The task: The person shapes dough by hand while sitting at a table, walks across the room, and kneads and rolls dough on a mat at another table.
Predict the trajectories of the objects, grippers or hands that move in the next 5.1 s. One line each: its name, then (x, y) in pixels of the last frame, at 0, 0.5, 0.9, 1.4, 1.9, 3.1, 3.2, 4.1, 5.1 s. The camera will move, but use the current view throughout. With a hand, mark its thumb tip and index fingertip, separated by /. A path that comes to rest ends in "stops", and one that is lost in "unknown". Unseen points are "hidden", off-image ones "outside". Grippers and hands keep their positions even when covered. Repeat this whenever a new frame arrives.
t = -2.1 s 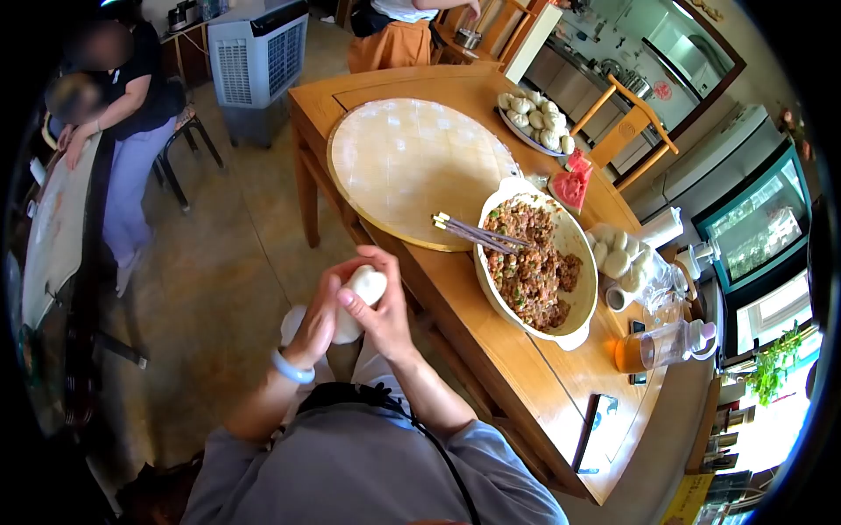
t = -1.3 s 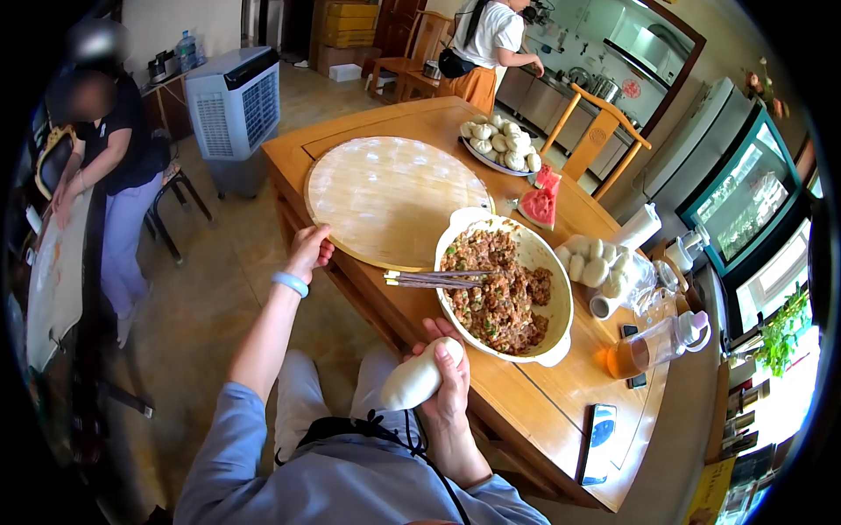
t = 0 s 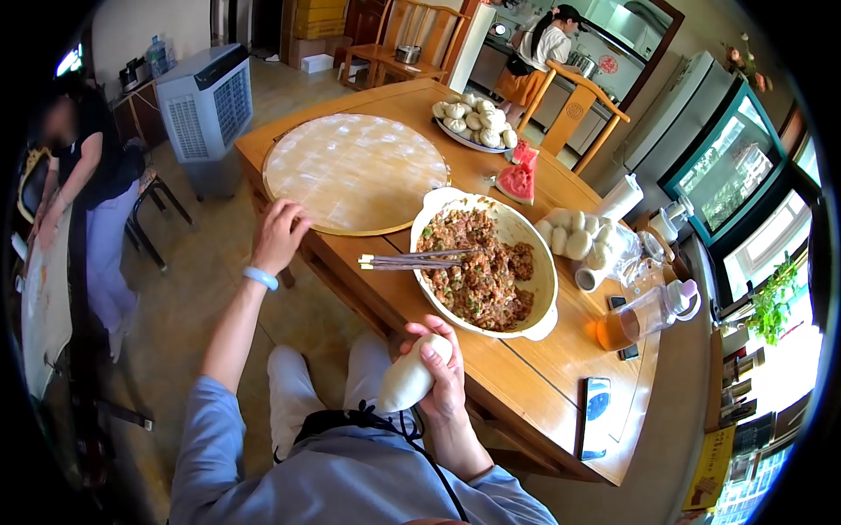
piece of white dough: (411, 374) (432, 375) (447, 391) (470, 384) (367, 359) (319, 333) (322, 333) (304, 351) (298, 359)
left hand: (310, 222)/(302, 213) (298, 216)/(286, 207) (290, 209)/(284, 221) (271, 193)/(268, 202) (335, 326)/(350, 320) (339, 367)/(333, 331) (342, 371)/(338, 340) (332, 379)/(291, 308) (322, 389)/(309, 334)
right hand: (425, 348)/(429, 319) (454, 351)/(454, 317) (465, 370)/(464, 346) (492, 368)/(492, 342) (364, 329)/(371, 312) (303, 326)/(309, 311) (306, 324)/(311, 311) (301, 348)/(286, 329) (273, 351)/(274, 321)

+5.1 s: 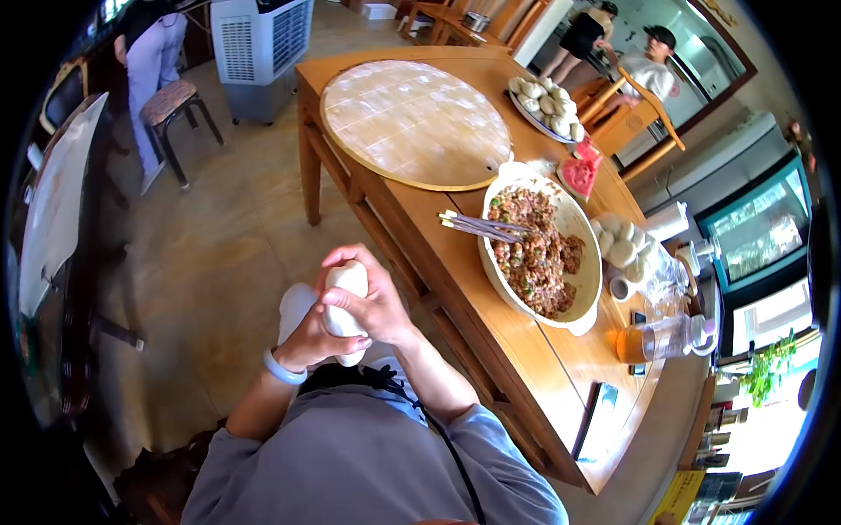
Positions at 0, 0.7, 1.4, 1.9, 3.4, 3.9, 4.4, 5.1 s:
piece of white dough: (346, 307) (365, 292) (350, 283) (336, 309) (341, 331) (305, 320) (293, 348) (329, 334)
left hand: (366, 344)/(358, 281) (362, 337)/(346, 273) (369, 322)/(350, 280) (359, 348)/(358, 286) (242, 302)/(229, 269) (48, 275)/(46, 270) (274, 383)/(268, 343) (358, 348)/(355, 314)
right hand: (322, 295)/(328, 261) (345, 276)/(359, 248) (320, 294)/(344, 257) (314, 347)/(317, 276) (361, 280)/(357, 281) (320, 273)/(320, 267) (286, 312)/(286, 301) (318, 310)/(314, 288)

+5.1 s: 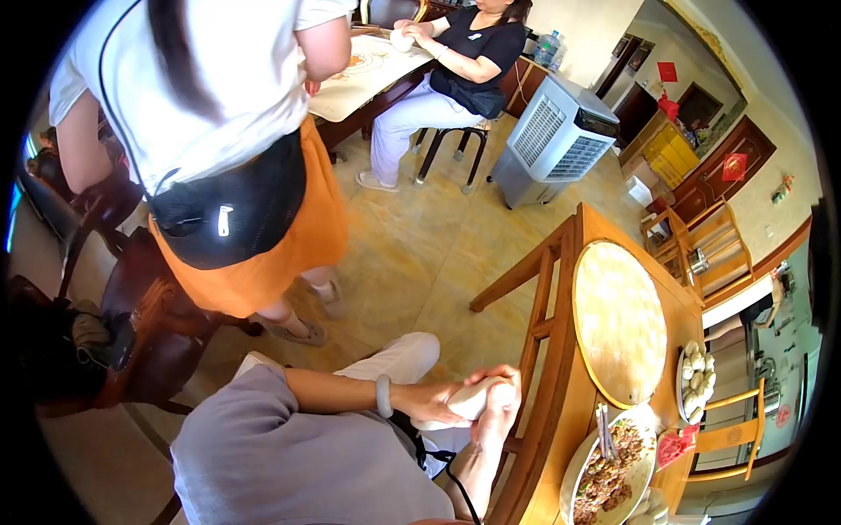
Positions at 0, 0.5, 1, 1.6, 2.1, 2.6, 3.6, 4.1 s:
piece of white dough: (470, 402) (481, 395) (480, 375) (470, 399) (494, 414) (485, 433) (457, 406) (454, 399)
left hand: (472, 427)/(490, 407) (460, 426)/(475, 392) (473, 406)/(480, 388) (374, 195)/(390, 194) (439, 237)/(457, 254) (414, 172)/(421, 186) (315, 111)/(313, 116) (294, 100)/(282, 100)
right hand: (498, 387)/(495, 369) (502, 370)/(502, 370) (488, 366)/(507, 350) (507, 375)/(510, 365) (510, 392)/(511, 381) (510, 413)/(518, 403) (496, 382)/(499, 379) (492, 372)/(495, 369)

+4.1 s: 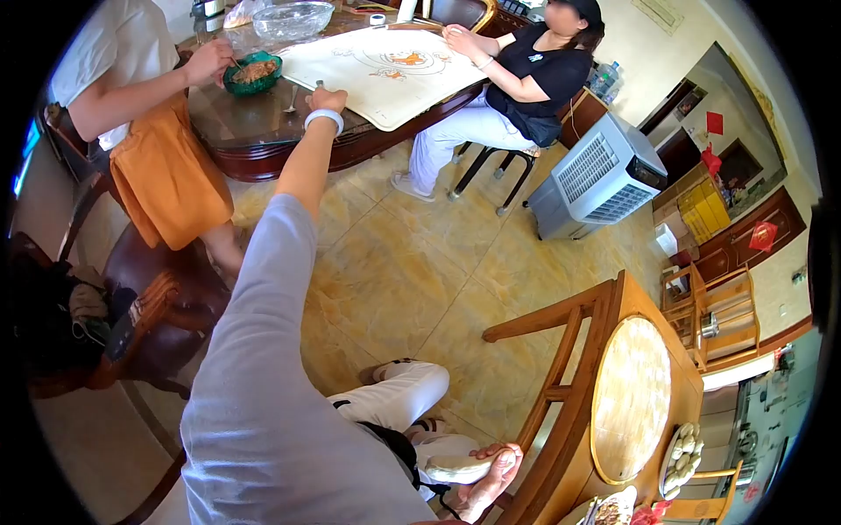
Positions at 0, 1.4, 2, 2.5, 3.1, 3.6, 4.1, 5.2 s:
piece of white dough: (464, 469) (471, 470) (478, 500) (480, 489) (507, 473) (515, 467) (529, 453) (518, 443)
left hand: (342, 95)/(328, 91) (330, 109)/(332, 103) (544, 503)/(581, 487) (475, 510)/(486, 492) (489, 497)/(501, 474) (485, 493)/(507, 447) (497, 468)/(511, 449) (515, 484)/(530, 425)
right hand: (507, 453)/(508, 445) (497, 453)/(509, 444) (507, 488)/(511, 478) (523, 488)/(533, 470) (537, 489)/(547, 446) (547, 460)/(548, 450) (549, 467)/(559, 430) (567, 463)/(543, 409)

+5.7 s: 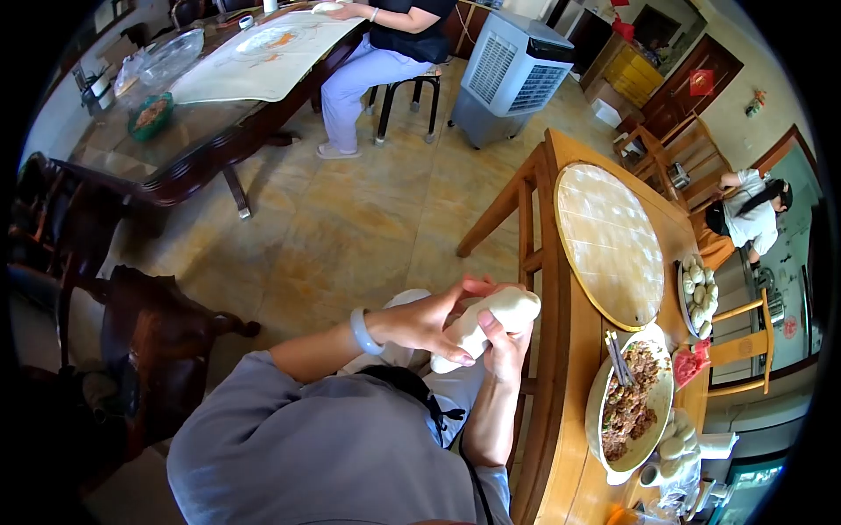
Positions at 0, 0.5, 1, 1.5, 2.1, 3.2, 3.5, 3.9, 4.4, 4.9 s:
piece of white dough: (484, 328) (498, 326) (472, 327) (481, 317) (460, 320) (257, 32) (260, 19) (273, 5) (288, 9) (272, 33)
left hand: (470, 365)/(492, 285) (475, 372)/(477, 356) (471, 357)/(481, 339) (466, 356)/(475, 320) (459, 353)/(470, 333) (279, 51)/(276, 42) (278, 24)/(271, 23) (292, 8)/(272, 7) (296, 15)/(288, 22) (276, 37)/(267, 48)
right hand: (480, 314)/(490, 290) (478, 315)/(502, 295) (424, 342)/(468, 287) (450, 303)/(489, 280) (412, 330)/(444, 293) (231, 21)/(243, 18) (241, 14)/(251, 13) outside/(260, 6) outside (278, 11)/(270, 29)

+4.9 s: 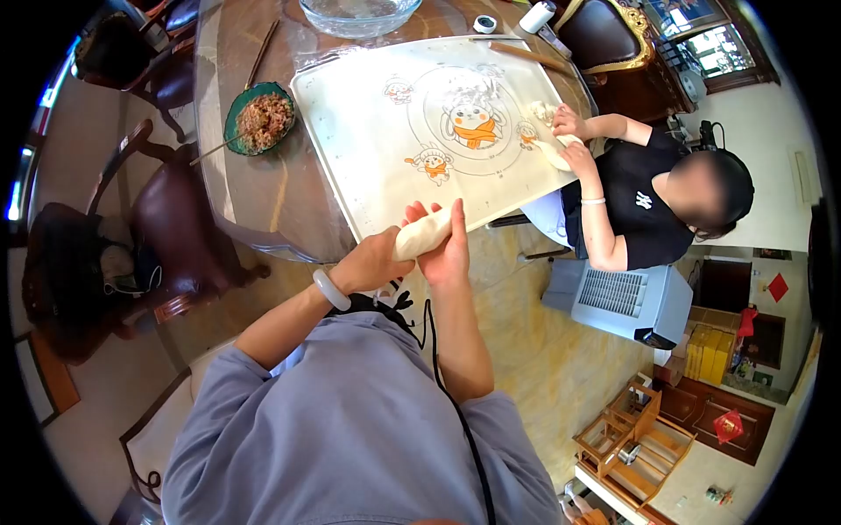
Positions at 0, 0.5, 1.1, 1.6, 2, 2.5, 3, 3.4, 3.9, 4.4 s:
piece of white dough: (423, 235) (430, 241) (427, 219) (401, 205) (396, 182) (401, 175) (446, 176) (477, 245) (476, 248) (468, 230)
left hand: (412, 267)/(402, 245) (406, 276)/(403, 247) (406, 246)/(391, 221) (400, 211)/(400, 178) (397, 184)/(391, 154) (393, 180)/(393, 153) (445, 157)/(452, 167) (480, 266)/(471, 266) (480, 270)/(463, 270) (470, 237)/(462, 250)
right hand: (461, 203)/(435, 205) (467, 203)/(449, 197) (462, 189)/(447, 193) (405, 210)/(410, 182) (398, 172)/(410, 147) (405, 171)/(422, 141) (481, 263)/(483, 251) (514, 217)/(504, 210) (540, 227)/(513, 219) (539, 197)/(513, 195)

